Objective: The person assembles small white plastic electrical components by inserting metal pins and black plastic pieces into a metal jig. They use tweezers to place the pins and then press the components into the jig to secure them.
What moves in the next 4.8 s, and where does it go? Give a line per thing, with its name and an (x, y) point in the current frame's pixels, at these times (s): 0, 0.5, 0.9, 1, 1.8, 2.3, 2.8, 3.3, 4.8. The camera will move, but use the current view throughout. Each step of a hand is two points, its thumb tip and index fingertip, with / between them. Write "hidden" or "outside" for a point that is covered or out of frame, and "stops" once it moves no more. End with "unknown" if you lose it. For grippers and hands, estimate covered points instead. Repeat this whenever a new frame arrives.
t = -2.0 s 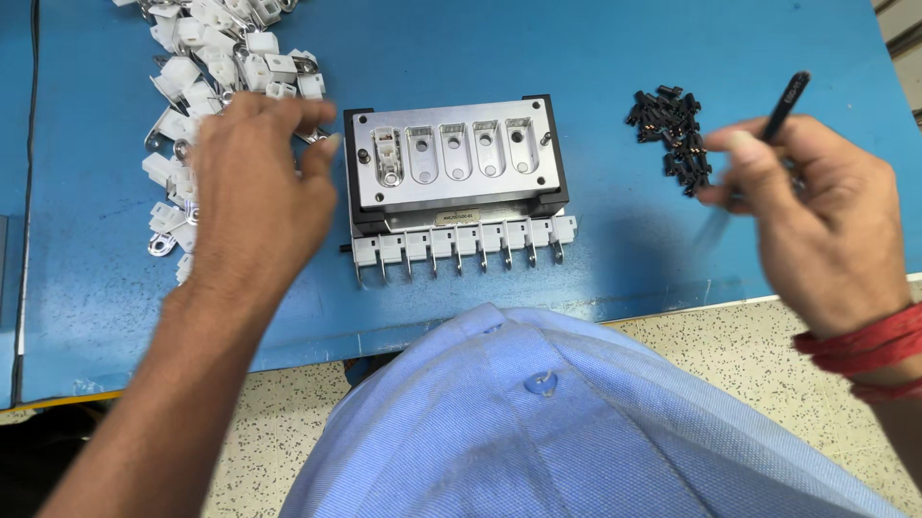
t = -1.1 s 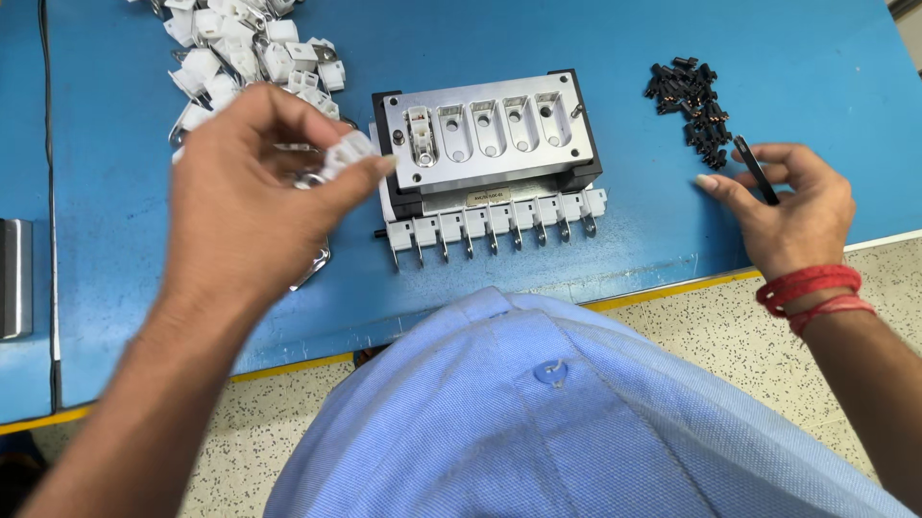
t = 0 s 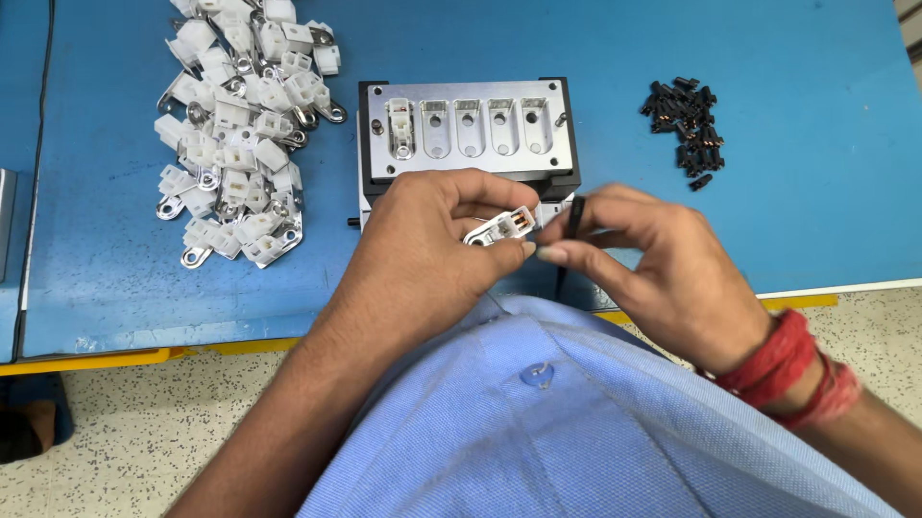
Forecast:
black tweezers: (571, 237) (639, 194) (753, 113) (759, 119) (738, 178) (570, 233) (546, 149) (596, 223) (757, 169)
white plastic housing with metal tab: (501, 227) (494, 226) (447, 123) (443, 119) (440, 133) stops
white plastic housing with metal tab: (271, 248) (271, 248) (274, 249) (274, 249) (277, 250) (305, 236) (428, 203) (480, 224) (483, 129)
small black plastic insert: hidden hidden hidden hidden hidden (502, 252) (460, 182) (498, 217) hidden
left hand: (526, 249)/(532, 202) (523, 247)/(528, 202) (461, 138)/(435, 97) (457, 134)/(431, 88) (296, 272)/(257, 246) (313, 229)/(306, 197) (419, 172)/(458, 156) (527, 244)/(536, 205) (323, 284)/(269, 247)
right hand: (555, 250)/(548, 234) (604, 195)/(616, 166) (679, 115)/(711, 73) (689, 119)/(718, 81) (686, 192)/(709, 189) (529, 266)/(523, 245) (471, 201)/(483, 177) (566, 235)/(565, 219) (708, 180)/(723, 169)

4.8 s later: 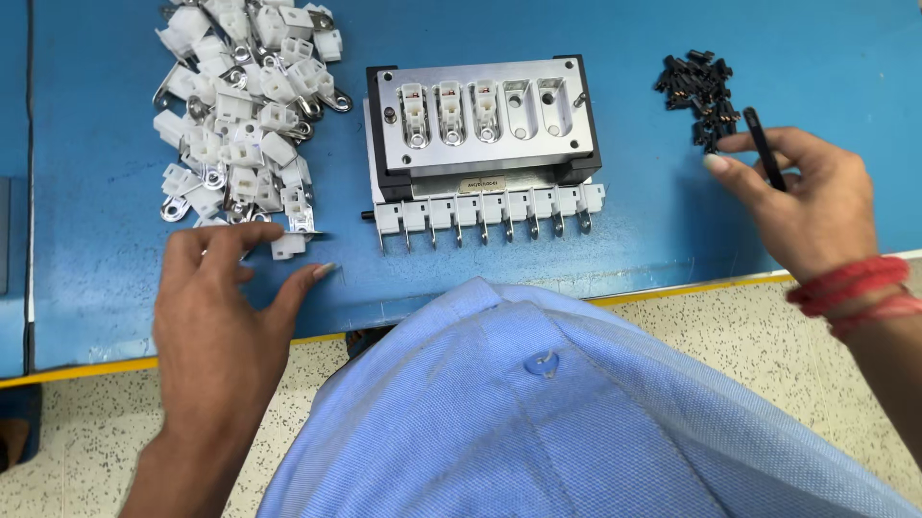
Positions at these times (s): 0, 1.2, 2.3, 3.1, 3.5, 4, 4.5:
black tweezers: (766, 154) (518, 215) (831, 55) (749, 140) (617, 155) (407, 182) (461, 250)
white plastic housing with metal tab: (291, 245) (413, 224) (513, 96) (508, 116) stops
white plastic housing with metal tab: hidden (206, 243) (206, 243) (206, 243) (215, 254) (318, 252) (356, 276)
small black plastic insert: hidden hidden hidden hidden (548, 182) (352, 227) (403, 250)
left hand: (320, 274)/(263, 237) (429, 229)/(461, 198) (521, 119)/(503, 64) (261, 255)/(183, 225) (255, 247)/(203, 244) (372, 254)/(362, 204) (417, 271)/(410, 220)
right hand: (715, 165)/(731, 154) (487, 233)/(486, 226) (752, 65)/(799, 44) (701, 149)/(718, 133) (560, 176)/(559, 155) (365, 243)/(378, 218) (438, 257)/(434, 242)

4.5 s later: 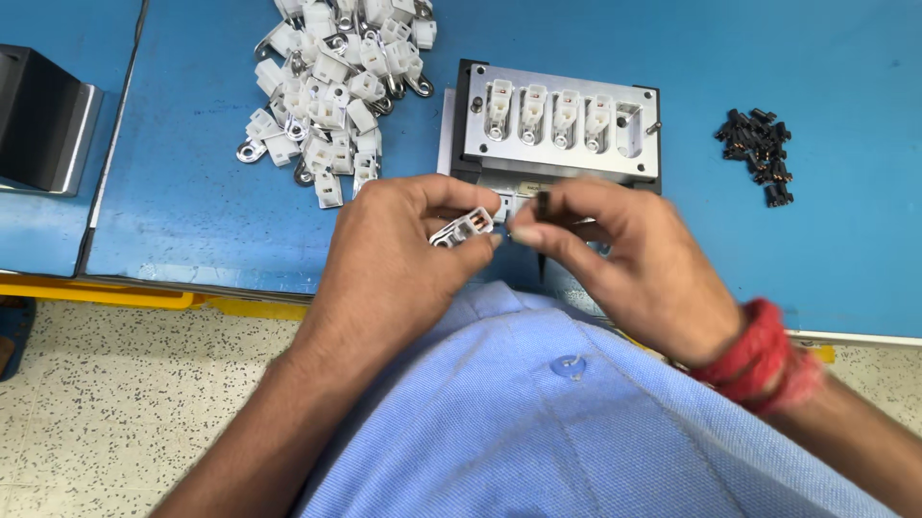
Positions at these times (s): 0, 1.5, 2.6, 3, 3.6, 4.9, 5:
black tweezers: (542, 230) (702, 98) (805, 212) (804, 207) (602, 226) (814, 210) (810, 211)
white plastic housing with metal tab: (462, 229) (656, 115) (668, 110) stops
white plastic housing with metal tab: (329, 190) (329, 190) (303, 136) (473, 188) (517, 206) (467, 241) (467, 241)
left hand: (490, 244)/(488, 195) (320, 213)/(310, 153) (288, 131)/(302, 108) (495, 189)/(495, 149) (542, 225)/(549, 182) (368, 220)/(345, 158) (372, 209)/(346, 155)
right hand: (519, 233)/(515, 218) (660, 105)/(675, 90) (751, 205)/(770, 199) (752, 188)/(765, 178) (569, 226)/(568, 212) (767, 208)/(798, 201) (763, 207)/(786, 199)

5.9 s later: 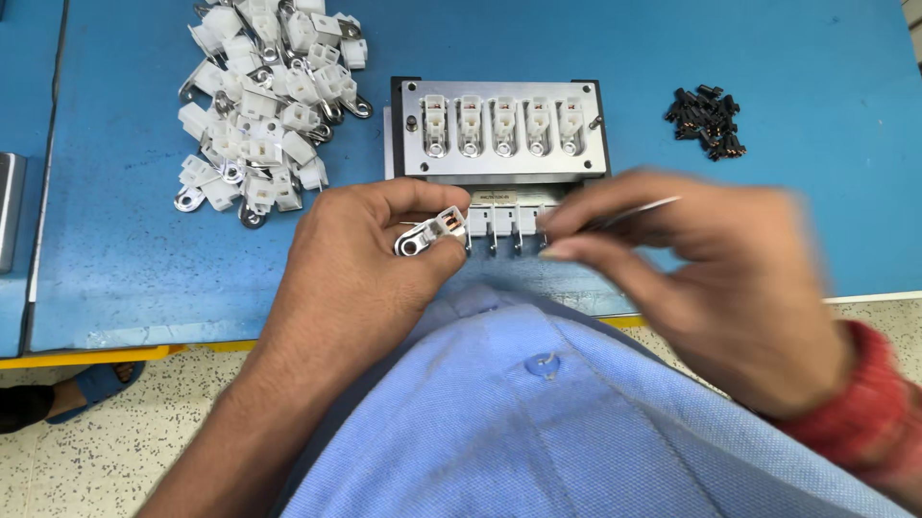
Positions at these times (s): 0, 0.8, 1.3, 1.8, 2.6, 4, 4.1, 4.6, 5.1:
black tweezers: (612, 219) (770, 164) (699, 232) (552, 206) (547, 218) (752, 151) (752, 159) (599, 197) (561, 113)
white plastic housing with metal tab: (432, 233) (377, 269) stops
white plastic housing with metal tab: hidden (252, 195) (252, 195) (358, 223) (422, 251) (348, 251) stops
white plastic housing with metal tab: hidden hidden hidden hidden hidden hidden hidden (297, 157) (402, 134)
small black plastic insert: (451, 223) (354, 258) (355, 251) hidden hidden hidden hidden hidden hidden
small black plastic insert: hidden hidden hidden (475, 230) (443, 240) (337, 240) (330, 240) (330, 240) hidden
left hand: (457, 250)/(459, 205) (388, 281)/(365, 224) (285, 224)/(233, 178) (381, 234)/(372, 198) (448, 270)/(441, 231) (408, 307)/(339, 204) (382, 283)/(313, 206) (327, 160)/(324, 137) (394, 105)/(378, 62)
right hand: (565, 249)/(560, 221) (714, 163)/(733, 146) (668, 239)/(678, 225) (518, 248)/(506, 222) (519, 245)/(521, 219) (708, 158)/(733, 150) (709, 164)/(732, 162) (547, 223)/(547, 206) (469, 128)/(497, 126)

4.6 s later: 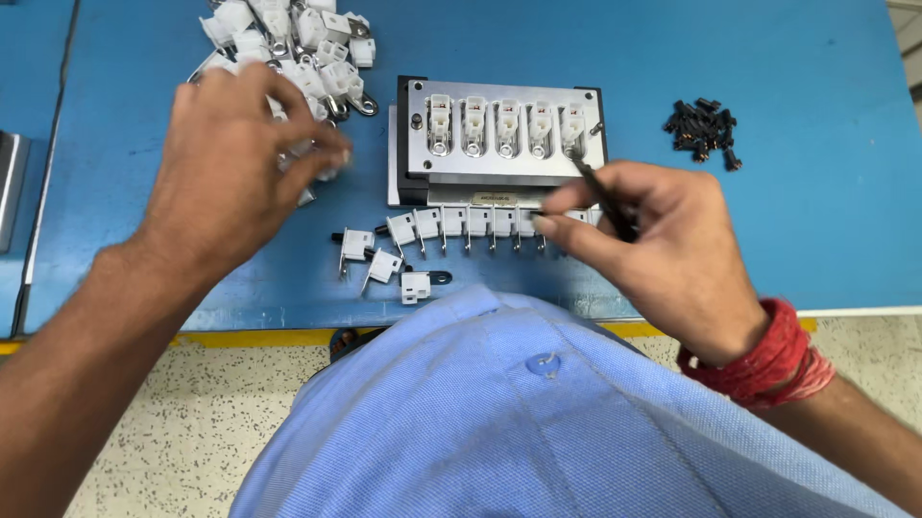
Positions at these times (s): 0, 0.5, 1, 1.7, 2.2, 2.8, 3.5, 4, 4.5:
black tweezers: (605, 201) (573, 117) (581, 209) (742, 174) (801, 159) (537, 201) (499, 173) (533, 187) (571, 205)
white plastic housing with metal tab: (310, 155) (435, 122) (418, 228) (304, 230) (348, 226) stops
white plastic housing with metal tab: hidden hidden hidden hidden hidden (279, 178) (396, 210) (439, 230) (441, 238)
small black plastic insert: hidden hidden hidden hidden hidden (451, 230) (420, 198) (445, 216) (465, 230)
left hand: (336, 159)/(334, 136) (409, 106)/(392, 64) (445, 240)/(436, 206) (342, 233)/(329, 189) (304, 240)/(323, 189) (296, 191)/(294, 163) (432, 222)/(424, 179) (468, 250)/(476, 199) (476, 257)/(476, 216)
right hand: (553, 226)/(554, 210) (482, 131)/(509, 129) (538, 234)/(533, 209) (724, 140)/(714, 140) (738, 154)/(754, 154) (471, 239)/(469, 212) (425, 219)/(439, 194) (485, 231)/(486, 215) (535, 224)/(541, 193)

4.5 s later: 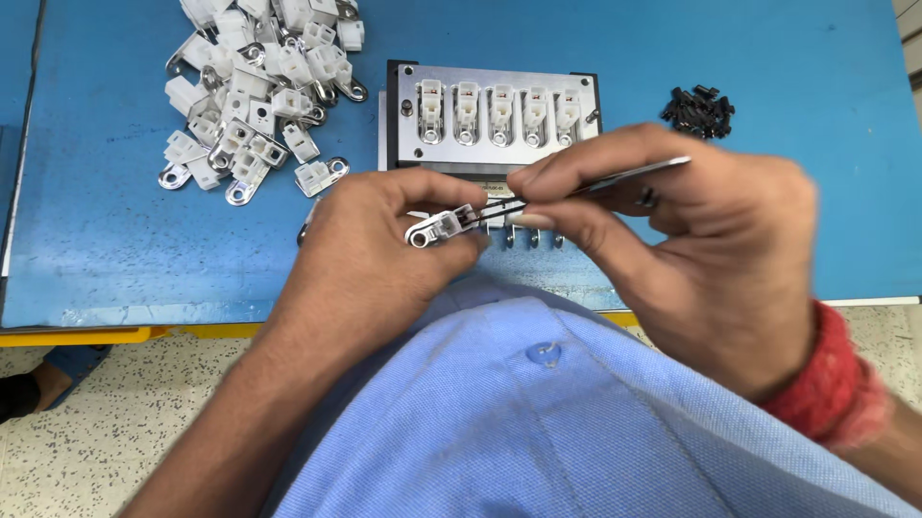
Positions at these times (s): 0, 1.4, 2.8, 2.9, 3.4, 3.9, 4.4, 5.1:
black tweezers: (579, 189) (702, 241) (708, 235) (685, 234) (687, 239) (703, 238) (713, 241) (772, 243)
white plastic housing with metal tab: hidden (473, 266) (548, 263) (544, 257) (633, 281) (651, 234) (669, 245) (683, 243)
white plastic housing with metal tab: (442, 226) (649, 248) (649, 227) (630, 215) (646, 231) (677, 251) (685, 256) (725, 226)
left hand: (478, 245)/(477, 204) (476, 295)/(469, 250) (554, 266)/(549, 226) (547, 258)/(549, 226) (639, 274)/(625, 248) (644, 250)/(628, 204) (661, 274)/(659, 222) (682, 284)/(662, 231)
right hand: (542, 209)/(548, 176) (632, 276)/(660, 244) (632, 254)/(666, 229) (622, 252)/(650, 212) (639, 252)/(636, 211) (681, 278)/(669, 231) (695, 277)/(688, 241) (719, 247)/(740, 236)

